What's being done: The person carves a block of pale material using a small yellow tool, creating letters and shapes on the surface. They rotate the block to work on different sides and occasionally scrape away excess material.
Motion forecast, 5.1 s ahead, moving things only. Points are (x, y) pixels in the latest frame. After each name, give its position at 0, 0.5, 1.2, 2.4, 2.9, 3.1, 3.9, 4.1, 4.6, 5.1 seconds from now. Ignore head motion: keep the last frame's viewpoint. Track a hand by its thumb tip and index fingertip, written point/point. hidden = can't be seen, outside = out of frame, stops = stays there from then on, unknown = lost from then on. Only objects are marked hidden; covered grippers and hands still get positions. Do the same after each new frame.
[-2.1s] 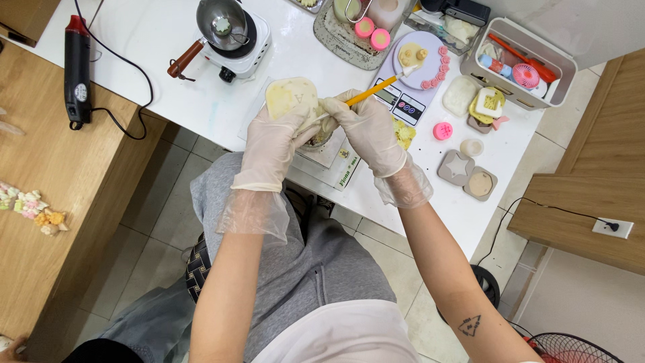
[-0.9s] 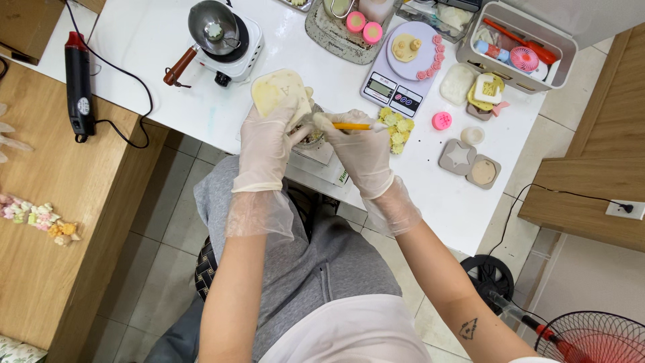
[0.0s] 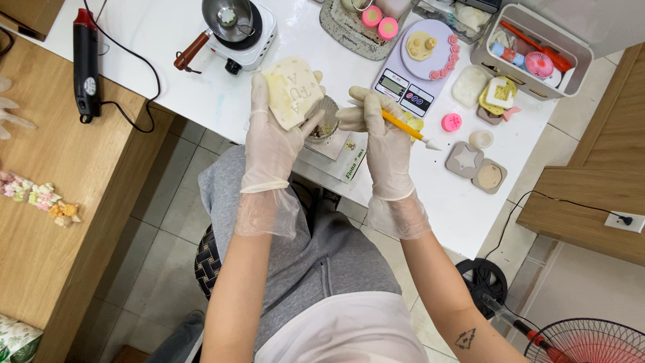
pale yellow lettered block mold: (293, 92) (306, 100) (310, 127) (308, 104) (308, 102) stops
yellow carving tool with white tips: (396, 122) (378, 107) (316, 107) (362, 105) (363, 96) (362, 87) (355, 81) (353, 82) (350, 85) (350, 89)
left hand: (252, 78)/(294, 64) (283, 102)/(307, 80) (289, 107)/(314, 100) (291, 96)/(306, 86) (297, 97)/(307, 87) (299, 95)/(309, 87) (301, 92)/(310, 83) (301, 91)/(310, 84) (302, 93)/(310, 84) (304, 94)/(313, 89)
right hand: (369, 98)/(355, 93) (338, 87)/(337, 73) (300, 101)/(287, 83) (322, 103)/(329, 106) (321, 98)/(335, 104) (320, 93)/(330, 99) (315, 91)/(324, 94) (314, 90)/(323, 93) (313, 94)/(320, 96) (311, 98)/(323, 100)

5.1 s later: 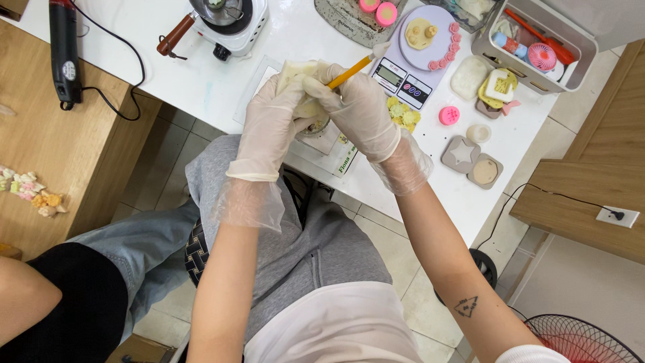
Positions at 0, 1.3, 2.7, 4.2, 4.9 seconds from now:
yellow carving tool with white tips: (347, 75) (348, 102) (351, 75) (346, 76) (358, 109)
right hand: (307, 84)/(319, 86) (316, 93)/(331, 93) (312, 81)/(322, 82) (310, 83)/(311, 81) (323, 102)/(324, 101)

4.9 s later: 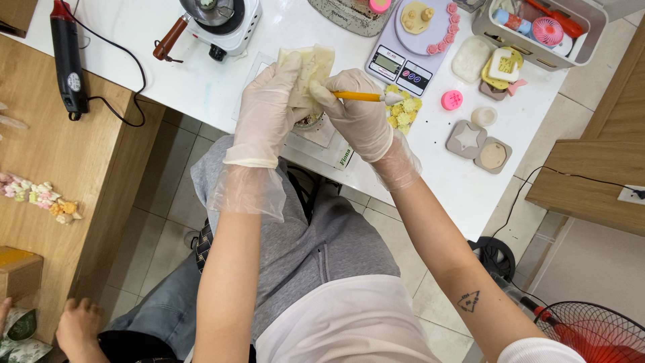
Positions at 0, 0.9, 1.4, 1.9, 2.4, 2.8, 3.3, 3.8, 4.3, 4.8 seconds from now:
yellow carving tool with white tips: (355, 96) (340, 76) (335, 62) (334, 55) (335, 52) (334, 54) (346, 91) (363, 91) (368, 85) (371, 80)
right hand: (318, 91)/(319, 89) (309, 76)/(315, 73) (302, 66)/(315, 70) (301, 66)/(308, 74) (303, 64)/(304, 70) (300, 70)/(308, 76) (307, 89)/(318, 95) (321, 83)/(324, 89) (328, 77)/(326, 86) (327, 75)/(321, 83)

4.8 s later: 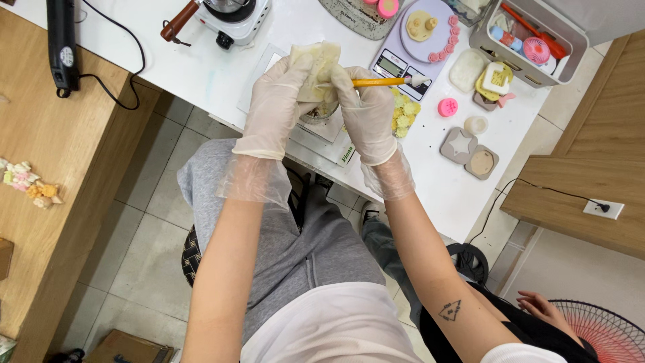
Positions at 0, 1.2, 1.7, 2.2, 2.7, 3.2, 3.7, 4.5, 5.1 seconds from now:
pale yellow lettered block mold: (315, 71) (318, 77) (317, 74) (316, 74) (314, 75) (316, 71) (318, 70) (325, 76) (325, 81)
yellow carving tool with white tips: (376, 82) (373, 83) (371, 79) (368, 77) (367, 76) (375, 73) (363, 89) (403, 80) (388, 81)
left hand: (305, 60)/(315, 58) (310, 65)/(321, 58) (307, 61)/(318, 57) (305, 62)/(314, 56) (305, 63)/(315, 58) (307, 59)/(319, 57) (311, 57)/(320, 50) (317, 64)/(323, 62) (319, 70)/(324, 68)
right hand: (335, 74)/(328, 82) (331, 77)/(329, 88) (330, 75)/(328, 85) (326, 75)/(325, 86) (325, 74)/(329, 88) (333, 69)/(328, 79) (325, 82)/(333, 86) (362, 64)/(354, 73) (350, 68)/(355, 73)

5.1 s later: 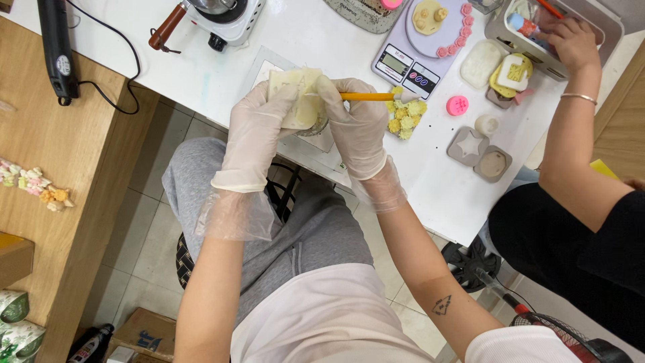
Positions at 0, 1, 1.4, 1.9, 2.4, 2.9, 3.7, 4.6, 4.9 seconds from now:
yellow carving tool with white tips: (364, 97) (356, 77) (355, 66) (349, 64) (352, 64) (369, 89) (368, 108) (360, 103) (359, 101)
right hand: (322, 84)/(330, 88) (313, 80)/(324, 90) (313, 78)/(322, 90) (310, 76)/(320, 89) (311, 78)/(319, 93) (323, 86)/(323, 100) (325, 95)/(326, 100) (322, 85)/(329, 91) (320, 84)/(325, 89)

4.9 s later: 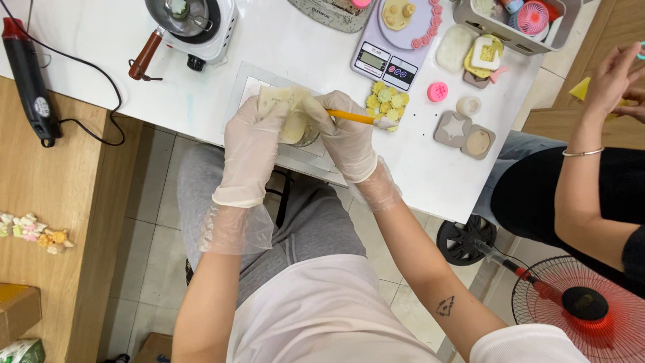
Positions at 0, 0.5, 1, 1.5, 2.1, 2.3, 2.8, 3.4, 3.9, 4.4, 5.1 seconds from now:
pale yellow lettered block mold: (286, 111) (286, 109) (278, 101) (277, 100) (281, 100) (279, 96) (279, 93) (286, 95) stops
yellow carving tool with white tips: (349, 116) (342, 104) (330, 94) (329, 102) (336, 108) (324, 109) (328, 110) (330, 129) (356, 122) stops
left hand: (285, 103)/(291, 96) (285, 102)/(289, 96) (275, 93)/(279, 88) (276, 92)/(279, 87) (277, 91)/(282, 88) (276, 91)/(280, 86) (277, 89)/(280, 83) (291, 92)/(294, 87) (295, 95)/(302, 81) (294, 99)/(301, 88) (291, 96)/(296, 94)
right hand: (308, 104)/(314, 108) (307, 94)/(314, 101) (300, 90)/(306, 101) (300, 91)/(306, 105) (305, 101)/(306, 92) (301, 104)/(298, 84) (301, 108)/(300, 85) (302, 109)/(304, 104) (324, 97)/(316, 98) stops

